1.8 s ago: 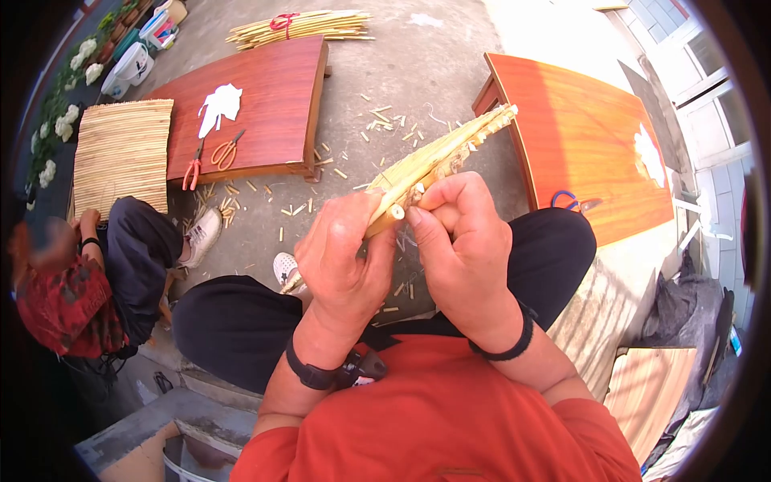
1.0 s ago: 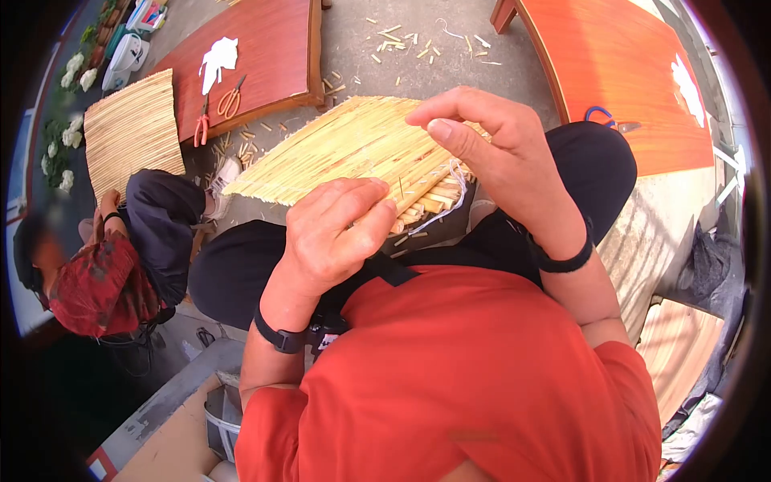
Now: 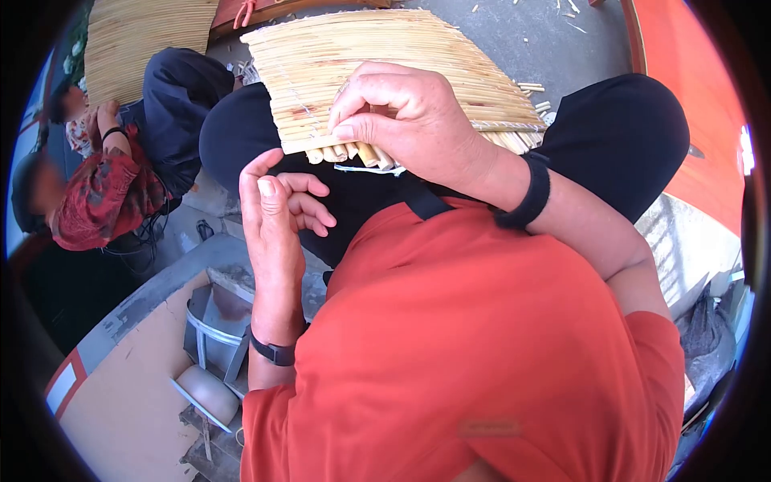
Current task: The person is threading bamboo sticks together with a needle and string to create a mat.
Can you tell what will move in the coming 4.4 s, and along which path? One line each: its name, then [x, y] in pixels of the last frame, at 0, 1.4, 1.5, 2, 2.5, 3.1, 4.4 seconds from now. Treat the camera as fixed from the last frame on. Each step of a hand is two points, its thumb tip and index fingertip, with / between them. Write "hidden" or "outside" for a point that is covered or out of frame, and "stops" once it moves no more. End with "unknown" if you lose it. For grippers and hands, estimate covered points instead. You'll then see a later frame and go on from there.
bamboo stick mat: [373, 60] [424, 31] [420, 30] [387, 21] [363, 36] [408, 65] [379, 31]
needle with white string: [367, 169] [424, 153] [393, 172] hidden hidden [446, 4] [357, 114]
left hand: [260, 169]/[269, 146] [405, 142]/[401, 118] [396, 179]/[402, 159] [283, 80]/[257, 64] [262, 118]/[265, 91] [297, 91]/[301, 67] [278, 110]/[252, 92]
right hand: [341, 137]/[344, 137] [415, 79]/[381, 76] [417, 85]/[378, 84] [358, 96]/[355, 94] [306, 122]/[315, 113] unknown

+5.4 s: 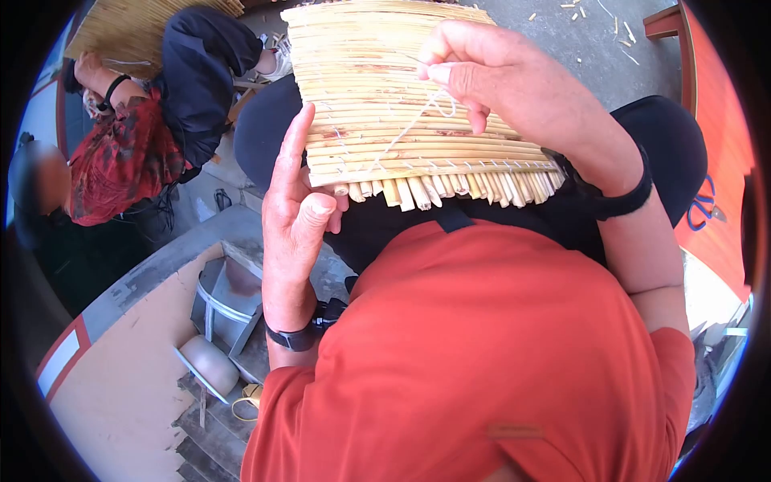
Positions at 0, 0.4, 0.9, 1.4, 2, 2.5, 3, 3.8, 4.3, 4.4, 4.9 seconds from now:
bamboo stick mat: [404, 96] [382, 84] [363, 84] [361, 83] [348, 81] [339, 84] [347, 10] outside outside outside outside
needle with white string: [416, 118] [383, 158] [370, 154] [373, 152] [365, 149] [371, 155] [373, 61] hidden hidden hidden hidden
left hand: [338, 187]/[311, 111] [317, 160]/[334, 130] [326, 155]/[330, 137] [327, 155]/[331, 137] [322, 149]/[332, 128] [337, 148]/[337, 130] [331, 64]/[336, 40] outside unknown
right hand: [422, 78]/[436, 92] [406, 134]/[390, 130] [396, 122]/[367, 123] [394, 125]/[365, 121] [377, 123]/[364, 113] [371, 130]/[358, 119] [373, 53]/[363, 45] outside unknown

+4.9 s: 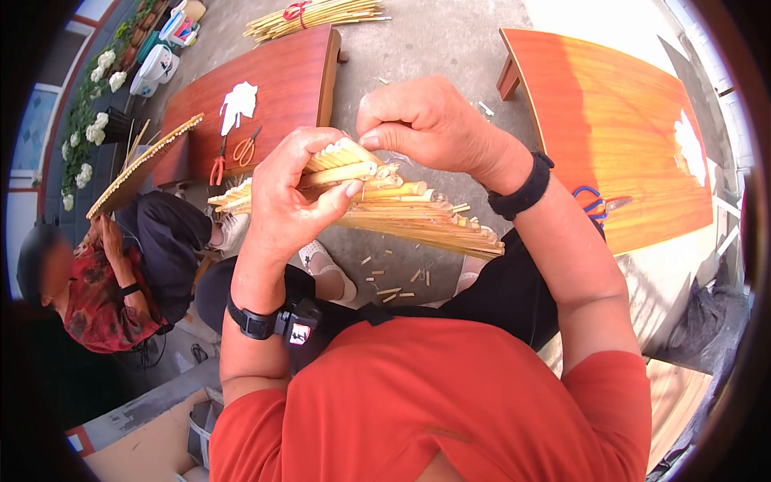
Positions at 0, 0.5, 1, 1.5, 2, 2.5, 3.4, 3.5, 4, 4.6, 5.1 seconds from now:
bamboo stick mat: [385, 205] [379, 231] [357, 234] [354, 232] [365, 257] [373, 255] [399, 248] [401, 248] [412, 247] [423, 247] [428, 250]
needle with white string: hidden [398, 196] [360, 174] [370, 210] [381, 255] [442, 220] [556, 335] [481, 284] [388, 298] [411, 278] [418, 276]
left hand: [355, 180]/[343, 140] [355, 213]/[341, 174] [336, 207]/[314, 173] [348, 228]/[323, 203] [348, 209]/[327, 182] [350, 226]/[331, 196] [401, 210]/[376, 175] [401, 214]/[377, 178] [395, 221]/[380, 186] [390, 229]/[383, 195] [411, 236]/[392, 213]
right hand: [366, 141]/[376, 135] [368, 182]/[382, 171] [393, 136]/[402, 131] [376, 231]/[357, 270] [395, 280]/[401, 312] [489, 228]/[491, 226] [647, 432]/[669, 397] [524, 301]/[546, 249] [430, 273]/[432, 291] [407, 292]/[395, 298] [411, 311]/[440, 319]

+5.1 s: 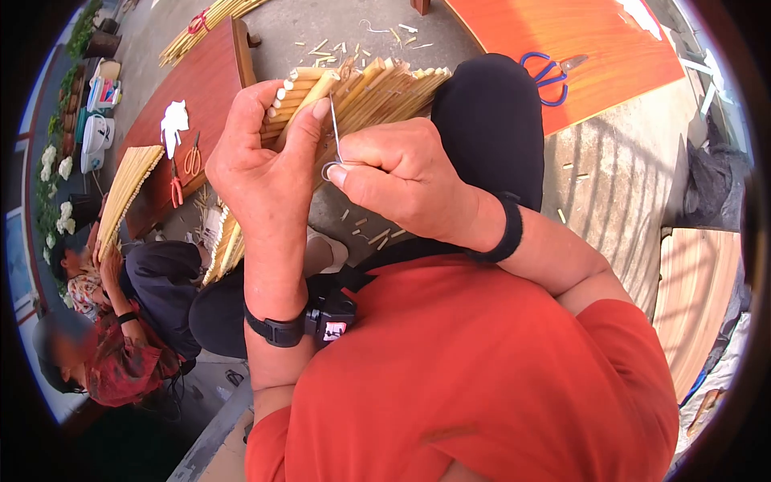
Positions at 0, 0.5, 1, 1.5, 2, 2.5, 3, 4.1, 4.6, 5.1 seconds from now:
bamboo stick mat: [343, 127] [347, 137] [350, 133] [346, 133] [345, 134] [342, 134] [336, 142] [287, 198] [273, 183] [306, 208]
needle with white string: [336, 145] [431, 101] [379, 133] [374, 139] [370, 140] [363, 140] [352, 146] [308, 230] [300, 177] [312, 239]
left hand: [321, 118]/[295, 104] [321, 120]/[299, 77] [328, 119]/[318, 69] [327, 116]/[319, 70] [323, 113]/[315, 68] [325, 118]/[314, 73] [320, 119]/[313, 75] [273, 217]/[249, 183] [245, 188]/[216, 157] [243, 206]/[207, 162]
right hand: [343, 182]/[384, 189] [466, 128]/[454, 129] [418, 140]/[413, 127] [412, 146]/[393, 124] [407, 141]/[389, 123] [391, 128]/[387, 124] [373, 113]/[363, 101] [250, 177]/[264, 183] [233, 119]/[240, 109] [241, 151]/[280, 166]

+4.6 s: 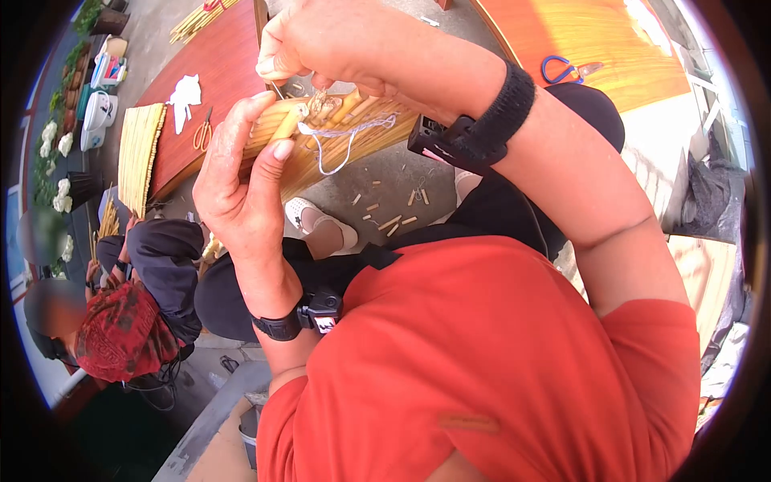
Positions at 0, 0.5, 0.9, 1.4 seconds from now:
bamboo stick mat: [325, 139] [386, 160] [499, 153] [349, 120]
needle with white string: [337, 142] [395, 192] [555, 185] hidden
left hand: [291, 143]/[264, 104] [302, 155]/[275, 97] [505, 104]/[592, 53] [309, 81]/[246, 48]
right hand: [272, 75]/[279, 66] [338, 83]/[370, 110] [589, 45]/[542, 32] [272, 40]/[270, 52]

